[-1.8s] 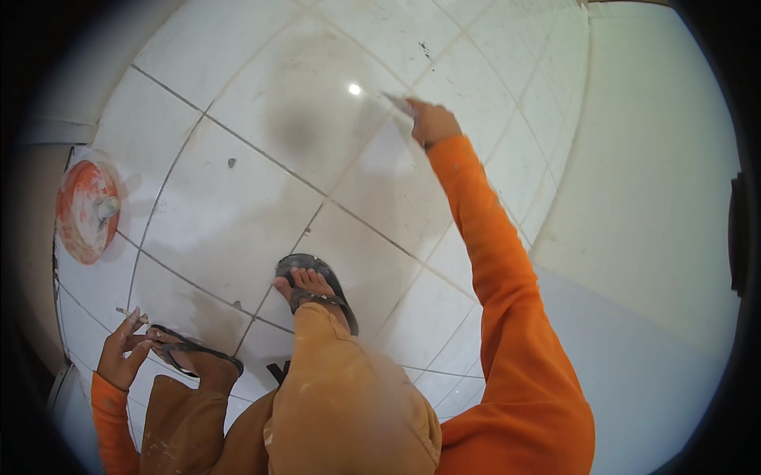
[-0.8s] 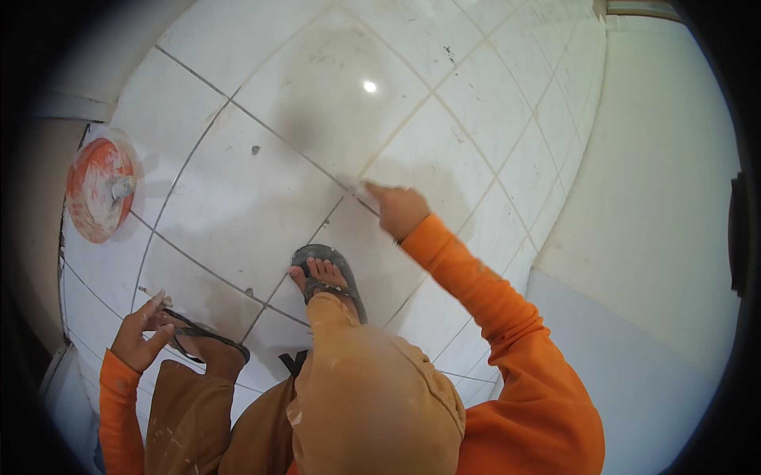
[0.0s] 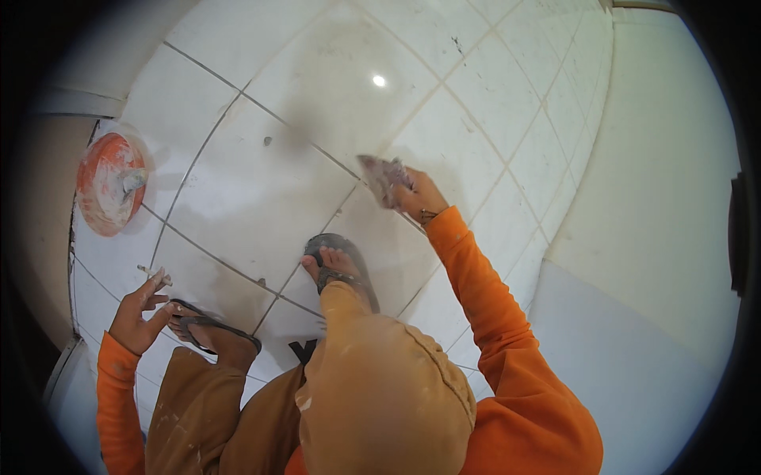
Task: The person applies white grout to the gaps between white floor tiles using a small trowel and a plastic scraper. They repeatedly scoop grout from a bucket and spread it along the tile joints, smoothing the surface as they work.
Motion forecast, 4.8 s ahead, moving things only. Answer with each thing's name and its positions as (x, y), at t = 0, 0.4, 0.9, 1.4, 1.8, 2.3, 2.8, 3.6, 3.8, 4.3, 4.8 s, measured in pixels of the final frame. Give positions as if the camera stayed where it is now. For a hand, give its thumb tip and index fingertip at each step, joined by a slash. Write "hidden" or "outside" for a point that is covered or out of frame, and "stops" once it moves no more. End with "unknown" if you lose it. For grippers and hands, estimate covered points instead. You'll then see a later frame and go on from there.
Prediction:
grout-smeared plastic scraper: (384, 179) (376, 159) (331, 195) (325, 139) (373, 189) (368, 205) (393, 198) (362, 154) (363, 190) (386, 233) (324, 251)
cigarette: (155, 275) (137, 258) (81, 216) (64, 268) (58, 265) (68, 253) (64, 237) (66, 234) (70, 236) (55, 231) (56, 227)
left hand: (169, 311)/(162, 268) (145, 313)/(144, 253) (72, 317)/(84, 222) (79, 333)/(73, 270) (75, 331)/(68, 270) (82, 315)/(81, 249) (71, 299)/(67, 234) (73, 289)/(74, 227) (76, 285)/(76, 223) (61, 280)/(59, 226) (63, 278)/(65, 224)
right hand: (397, 189)/(385, 174) (382, 182)/(381, 156) (315, 219)/(324, 191) (356, 163)/(324, 151) (397, 213)/(368, 198) (384, 225)/(382, 200) (410, 218)/(383, 204) (375, 190)/(366, 163) (376, 223)/(359, 199) (412, 251)/(390, 234) (333, 281)/(314, 254)

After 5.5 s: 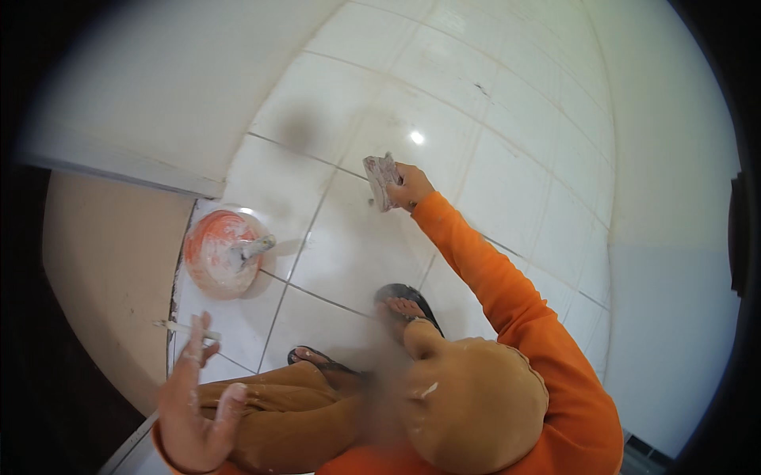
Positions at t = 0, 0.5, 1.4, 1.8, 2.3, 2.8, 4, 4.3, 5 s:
grout-smeared plastic scraper: (380, 182) (247, 132) (259, 148) (294, 146) (266, 134) (271, 158) (251, 167) (329, 191) (259, 142)
cigarette: (188, 330) (178, 364) (174, 375) (168, 366) (166, 362) (164, 358) (168, 363) (165, 358) (169, 345)
left hand: (234, 389)/(199, 327) (235, 409)/(186, 358) (225, 420)/(174, 364) (216, 408)/(170, 355) unknown
right hand: (388, 184)/(383, 176) (267, 157)/(265, 138) (283, 141)/(265, 148) (326, 141)/(301, 150) (292, 141)/(279, 136) (283, 185)/(273, 174) (279, 153)/(262, 161) (349, 184)/(330, 195) (283, 133)/(263, 139)

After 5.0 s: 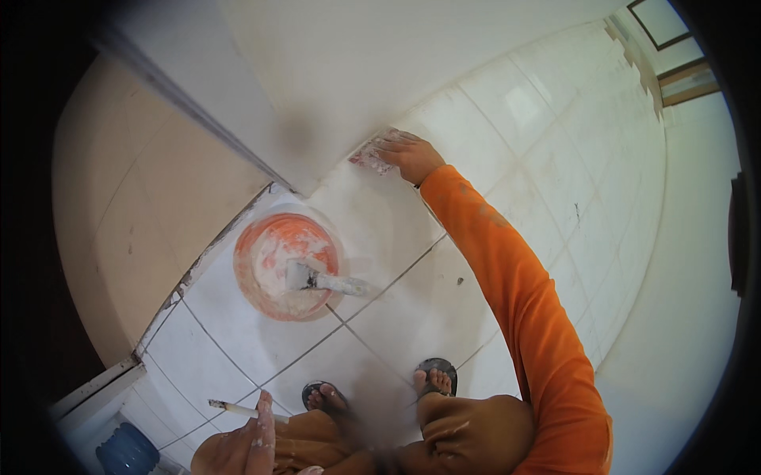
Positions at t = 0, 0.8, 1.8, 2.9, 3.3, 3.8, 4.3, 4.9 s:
grout-smeared plastic scraper: (375, 153) (369, 142) (380, 154) (437, 220) (421, 166) (378, 202) (416, 185) (425, 178)
cigarette: (246, 412) (238, 424) (252, 446) (242, 430) (257, 451) (245, 442) (242, 439) (253, 467)
left hand: (304, 469)/(260, 409) outside/(255, 419) outside/(273, 443) outside/(265, 425) outside/(278, 447) outside/(269, 434) outside/(263, 435) outside/(275, 458)
right hand: (405, 159)/(381, 152) (407, 141)/(379, 138) (415, 159)/(388, 155) (461, 227)/(436, 222) (437, 195)/(426, 172) (400, 211)/(393, 203) (443, 188)/(417, 186) (433, 201)/(429, 189)

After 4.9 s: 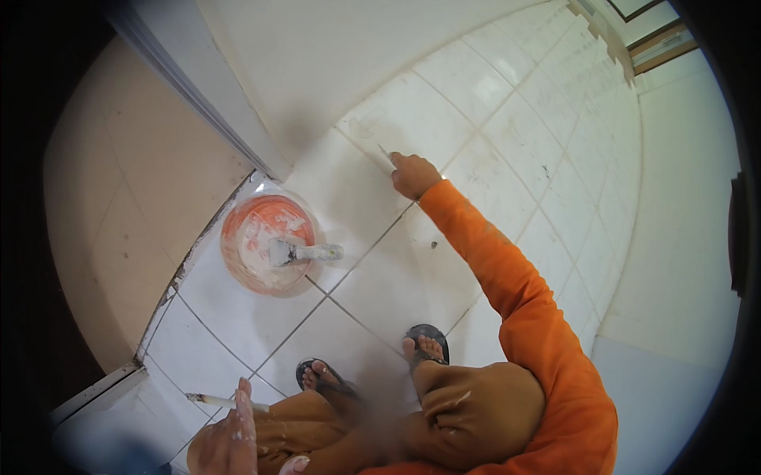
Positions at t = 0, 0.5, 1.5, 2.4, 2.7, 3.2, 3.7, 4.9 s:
grout-smeared plastic scraper: (386, 156) (344, 212) (375, 156) (340, 144) (400, 186) (388, 164) (370, 168) (382, 167)
cigarette: (226, 403) (225, 396) (235, 398) (225, 380) (225, 385) (229, 409) (237, 409) (244, 441)
left hand: (295, 453)/(245, 388) (283, 450)/(238, 388) (305, 451)/(261, 385) (285, 440)/(239, 372) (282, 441)/(238, 377) (293, 457)/(249, 399) (298, 462)/(253, 403) (314, 474)/(269, 431)
right hand: (396, 175)/(392, 166) (370, 219)/(354, 207) (401, 173)/(379, 161) (367, 137)/(343, 141) (424, 191)/(402, 191) (401, 187)/(398, 165) (399, 177)/(376, 169) (417, 167)/(389, 164)

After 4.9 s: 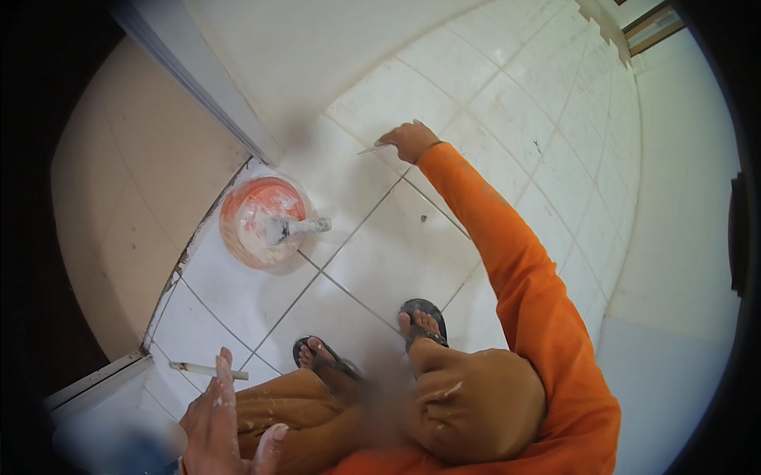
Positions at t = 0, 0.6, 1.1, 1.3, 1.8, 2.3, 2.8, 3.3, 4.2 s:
grout-smeared plastic scraper: (372, 148) (378, 163) (369, 142) (383, 148) (349, 128) (373, 153) (403, 174) (412, 193) (397, 169)
cigarette: (208, 370) (210, 362) (215, 372) (218, 372) (208, 364) (209, 356) (207, 353) (203, 345) (198, 356)
left hand: (277, 422)/(230, 359) (276, 429)/(213, 354) (293, 443)/(224, 366) (283, 429)/(234, 358) (275, 422)/(225, 348) (269, 415)/(221, 348) (278, 415)/(231, 341) (269, 404)/(228, 342) (256, 413)/(220, 354)
right hand: (406, 146)/(379, 145) (406, 157)/(385, 159) (390, 154)/(378, 144) (367, 165)/(369, 152) (373, 129)/(352, 125) (401, 148)/(377, 154) (424, 179)/(402, 176) (439, 209)/(413, 197) (410, 194)/(404, 184)

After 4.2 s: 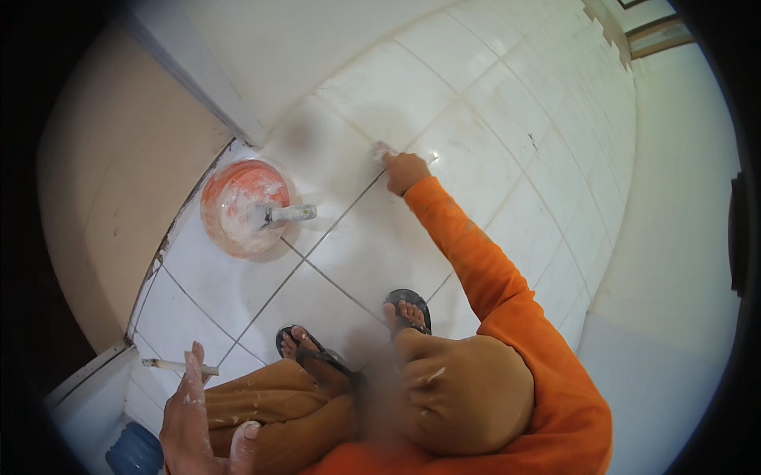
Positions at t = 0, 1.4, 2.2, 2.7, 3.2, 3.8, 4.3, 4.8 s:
grout-smeared plastic scraper: (383, 152) (410, 138) (350, 207) (343, 113) (334, 129) (391, 156) (394, 136) (350, 167)
cigarette: (180, 367) (191, 359) (186, 370) (188, 350) (182, 311) (186, 364) (189, 358) (197, 355)
left hand: (243, 422)/(202, 364) (253, 415)/(212, 355) (255, 420)/(205, 362) (254, 410)/(205, 343) (235, 370)/(203, 304) (250, 412)/(203, 354) (253, 410)/(205, 351) (264, 412)/(215, 346)
right hand: (395, 178)/(389, 168) (427, 161)/(415, 140) (378, 222)/(358, 206) (377, 116)/(348, 111) (370, 120)/(344, 125) (414, 163)/(399, 155) (398, 149)/(401, 146) (375, 181)/(359, 173)

